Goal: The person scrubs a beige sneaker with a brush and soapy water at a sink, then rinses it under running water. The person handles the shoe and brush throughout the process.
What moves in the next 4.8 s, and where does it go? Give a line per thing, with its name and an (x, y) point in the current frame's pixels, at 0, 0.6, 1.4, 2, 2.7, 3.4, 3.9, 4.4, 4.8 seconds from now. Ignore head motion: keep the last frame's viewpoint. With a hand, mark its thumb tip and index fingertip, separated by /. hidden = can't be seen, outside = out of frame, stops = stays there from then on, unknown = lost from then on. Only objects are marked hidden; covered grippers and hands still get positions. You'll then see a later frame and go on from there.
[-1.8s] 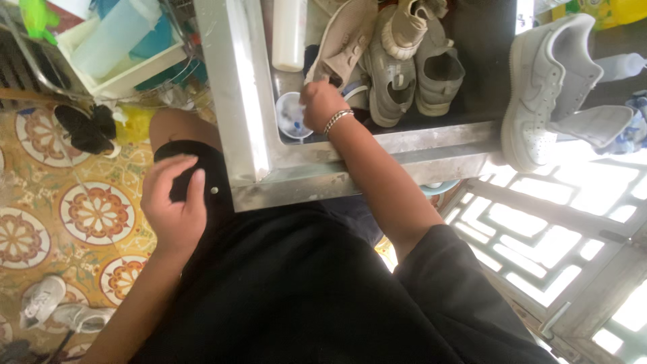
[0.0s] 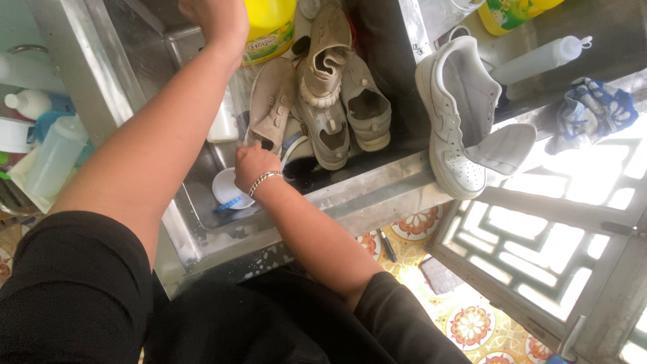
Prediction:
beige sneaker with tan sole: (271, 106) (272, 103) (276, 102) (252, 108) (248, 106) (266, 80) (277, 74) (164, 112) (120, 102)
right hand: (242, 174)/(245, 163) (235, 127)/(255, 108) (270, 159)/(275, 148) (272, 121)/(269, 110) (261, 96)/(258, 97) (298, 65)/(289, 63) (319, 65)/(310, 51) (248, 94)/(236, 85) (265, 84)/(263, 64)

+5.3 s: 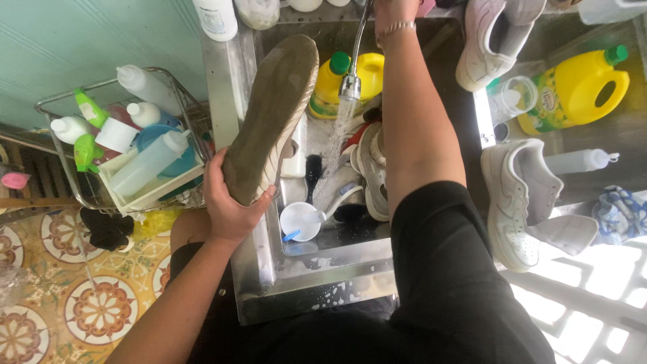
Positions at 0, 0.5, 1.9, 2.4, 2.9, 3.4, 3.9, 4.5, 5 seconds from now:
beige sneaker with tan sole: (270, 116) (276, 131) (254, 177) (252, 179) (246, 180) (245, 181) (249, 179) (253, 176) (257, 175)
white scrub brush with blue bristles: (342, 198) (342, 198) (354, 174) (304, 194) (315, 181) (332, 202) hidden hidden hidden
blue and white toothbrush: (291, 236) (291, 236) (291, 236) (291, 236) (299, 220) (317, 192) stops
white oval-headed brush: (329, 190) (329, 190) (319, 218) (334, 204) stops
left hand: (271, 188)/(229, 148) (274, 186)/(234, 150) (274, 187)/(232, 155) (270, 186)/(237, 161) (265, 188)/(231, 160) (265, 185)/(235, 164) unknown

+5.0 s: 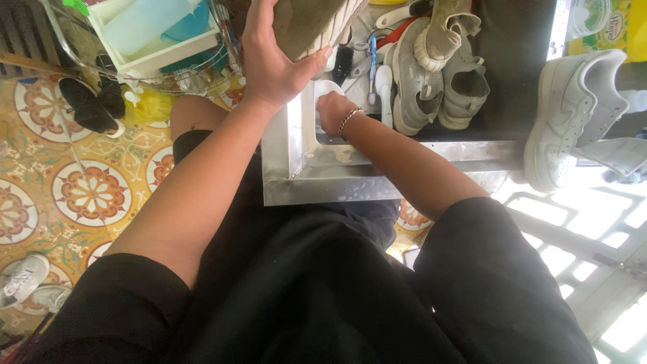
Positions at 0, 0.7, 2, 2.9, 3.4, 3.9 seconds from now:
small white plastic cup: (326, 96) (326, 96) (328, 115) (340, 94) (328, 101) (331, 102)
right hand: (326, 119)/(326, 111) (329, 118)/(329, 111) (341, 117)/(333, 115) (354, 102)/(349, 95) (341, 106)/(334, 96) (346, 104)/(347, 97)

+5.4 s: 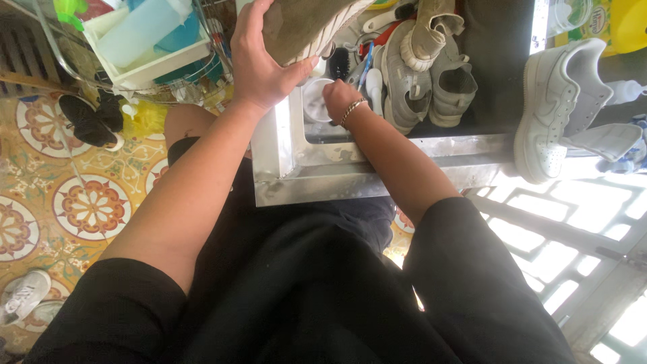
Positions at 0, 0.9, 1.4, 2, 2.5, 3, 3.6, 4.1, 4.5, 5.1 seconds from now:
beige sneaker with tan sole: (308, 27) (309, 26) (310, 26) (309, 28) (317, 27) (380, 100) (359, 144) (358, 145) (363, 145) (363, 150)
white scrub brush with blue bristles: hidden hidden hidden hidden (359, 105) (407, 108) (383, 129) (360, 137) (349, 152) (389, 125)
left hand: (312, 57)/outside (312, 56)/outside (311, 57)/outside (311, 55)/outside (313, 61)/outside (342, 148)/(339, 86) (345, 196)/(324, 137) (345, 197)/(320, 144) (345, 199)/(324, 148) (344, 202)/(327, 152)
right hand: (331, 106)/(332, 97) (332, 108)/(331, 106) (332, 108)/(330, 106) (330, 114)/(331, 107) (392, 119)/(386, 111) (429, 159)/(437, 135) (384, 160)/(384, 138) (381, 158)/(377, 138) (379, 162)/(377, 148) (386, 158)/(385, 136)

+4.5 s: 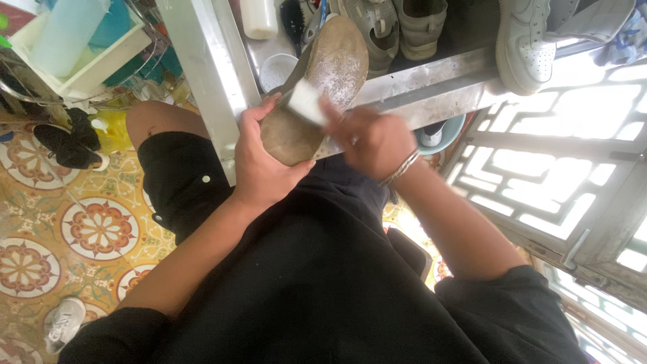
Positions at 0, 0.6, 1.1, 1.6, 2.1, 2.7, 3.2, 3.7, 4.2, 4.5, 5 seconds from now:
beige sneaker with tan sole: (316, 91) (318, 96) (316, 93) (312, 94) (315, 89) (317, 88) (320, 78) (322, 84) (318, 83) (318, 85) (321, 78)
white scrub brush with blue bristles: (309, 105) (345, 64) (299, 104) (328, 69) (327, 70) (316, 74) (277, 120) (304, 76) (338, 79) (339, 89) (301, 130)
left hand: (314, 156)/(273, 103) (314, 159)/(276, 107) (313, 156)/(270, 101) (310, 152)/(267, 97) (318, 144)/(274, 90) (316, 146)/(278, 89) (316, 146)/(278, 88) (317, 146)/(277, 87) (320, 138)/(284, 78) stops
right hand: (344, 109)/(338, 93) (352, 103)/(344, 77) (338, 112)/(326, 91) (340, 108)/(334, 88) (336, 100)/(324, 78) (339, 113)/(316, 91) (330, 120)/(308, 103) (333, 117)/(312, 94) (344, 115)/(341, 99) (340, 126)/(340, 98) (345, 132)/(334, 110)

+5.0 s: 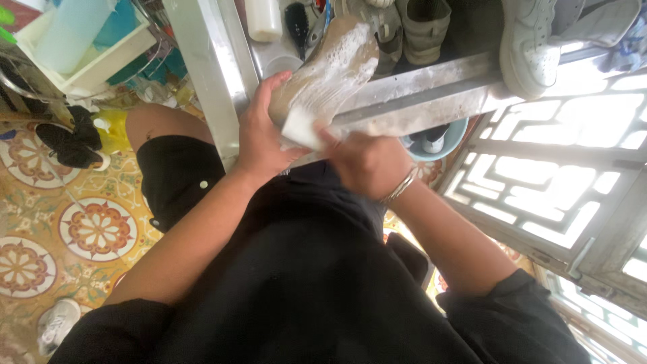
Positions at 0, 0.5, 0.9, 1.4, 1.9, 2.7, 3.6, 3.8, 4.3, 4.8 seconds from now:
beige sneaker with tan sole: (326, 77) (322, 83) (325, 79) (324, 82) (323, 79) (334, 96) (347, 100) (347, 97) (344, 100) (343, 101)
white scrub brush with blue bristles: (304, 129) (322, 81) (275, 130) (310, 89) (318, 128) (391, 78) (404, 61) (335, 102) (389, 45) (357, 70)
left hand: (320, 140)/(285, 73) (323, 148)/(284, 80) (319, 151)/(287, 83) (323, 150)/(289, 82) (321, 140)/(298, 86) (308, 161)/(295, 133) (319, 162)/(299, 138) stops
right hand: (348, 132)/(337, 110) (334, 119)/(321, 96) (325, 123)/(306, 103) (336, 120)/(317, 102) (342, 135)/(322, 119) (383, 118)/(380, 107) (394, 102)/(387, 80) (386, 109)/(373, 81) (387, 91)/(379, 81) (385, 93)/(374, 84)

